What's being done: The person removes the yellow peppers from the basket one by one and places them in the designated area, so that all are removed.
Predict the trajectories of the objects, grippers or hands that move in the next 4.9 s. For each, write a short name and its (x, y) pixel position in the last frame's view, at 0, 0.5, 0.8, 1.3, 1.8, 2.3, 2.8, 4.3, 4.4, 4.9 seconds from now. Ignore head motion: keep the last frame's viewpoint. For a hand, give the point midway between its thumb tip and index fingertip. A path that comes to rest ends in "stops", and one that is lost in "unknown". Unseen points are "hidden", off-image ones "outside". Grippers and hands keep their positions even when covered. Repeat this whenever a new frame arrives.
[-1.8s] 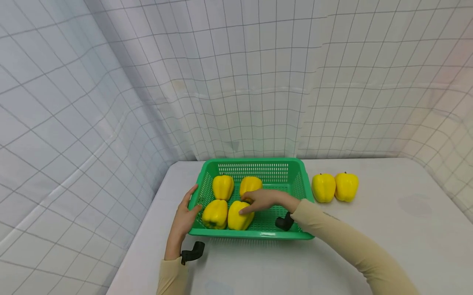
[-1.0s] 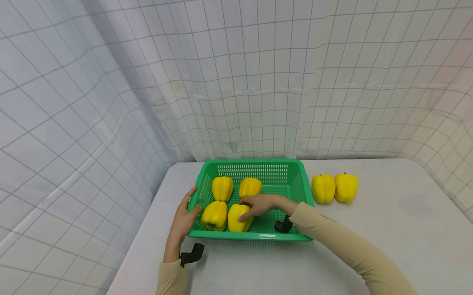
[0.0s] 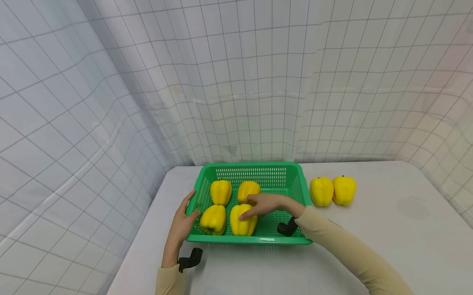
yellow bell pepper: (243, 220) (246, 217) (249, 213) (252, 207) (258, 198) (267, 190) (284, 184) (350, 179) (356, 179) (370, 182)
right hand: (235, 210) (239, 207) (241, 204) (244, 198) (251, 189) (262, 181) (279, 173) (350, 171) (355, 171) (370, 174)

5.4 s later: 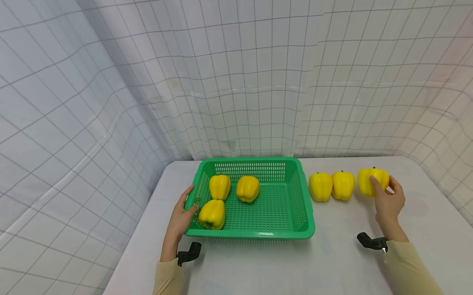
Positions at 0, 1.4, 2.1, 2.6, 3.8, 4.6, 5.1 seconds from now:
right hand: (374, 176) (372, 184) (372, 185) (374, 185) (333, 175) (292, 176) (268, 171)

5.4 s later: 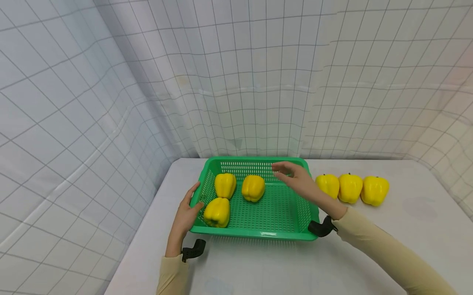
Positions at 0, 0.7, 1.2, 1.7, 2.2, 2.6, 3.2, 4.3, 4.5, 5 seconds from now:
yellow bell pepper: (253, 188) (253, 188) (253, 188) (253, 188) (254, 192) (257, 197) (263, 204) (265, 193) (267, 192) (278, 183)
right hand: (265, 170) (249, 173) (245, 179) (243, 183) (243, 187) (246, 193) (251, 201) (255, 193) (257, 190) (268, 180)

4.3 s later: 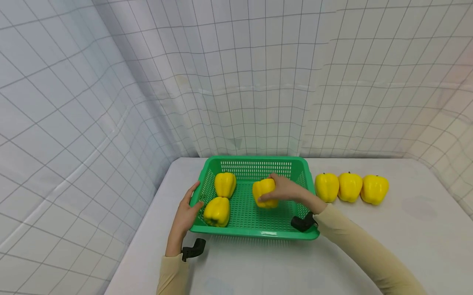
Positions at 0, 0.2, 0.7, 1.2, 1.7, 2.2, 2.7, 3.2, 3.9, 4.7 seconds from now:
yellow bell pepper: (265, 193) (267, 191) (278, 182) (307, 179) (332, 186) (339, 204) (336, 214) stops
right hand: (256, 192) (257, 189) (268, 179) (296, 172) (325, 179) (332, 196) (328, 206) stops

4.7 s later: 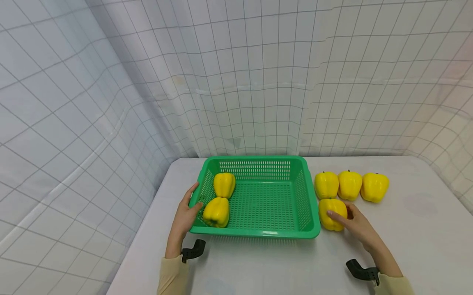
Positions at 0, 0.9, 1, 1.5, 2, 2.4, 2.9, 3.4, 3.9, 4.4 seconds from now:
right hand: (326, 208) (337, 196) (338, 192) (319, 178) (282, 180) (258, 186) (233, 197) (222, 202) (217, 206) (212, 206)

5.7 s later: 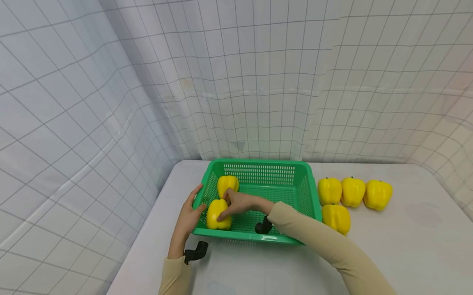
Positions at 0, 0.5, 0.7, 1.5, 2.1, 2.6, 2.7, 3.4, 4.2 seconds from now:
yellow bell pepper: (219, 215) (220, 214) (223, 214) (226, 208) (230, 197) (244, 192) (247, 192) (268, 186) (314, 181)
right hand: (214, 209) (214, 207) (215, 207) (220, 199) (225, 188) (238, 184) (241, 184) (268, 177) (312, 177)

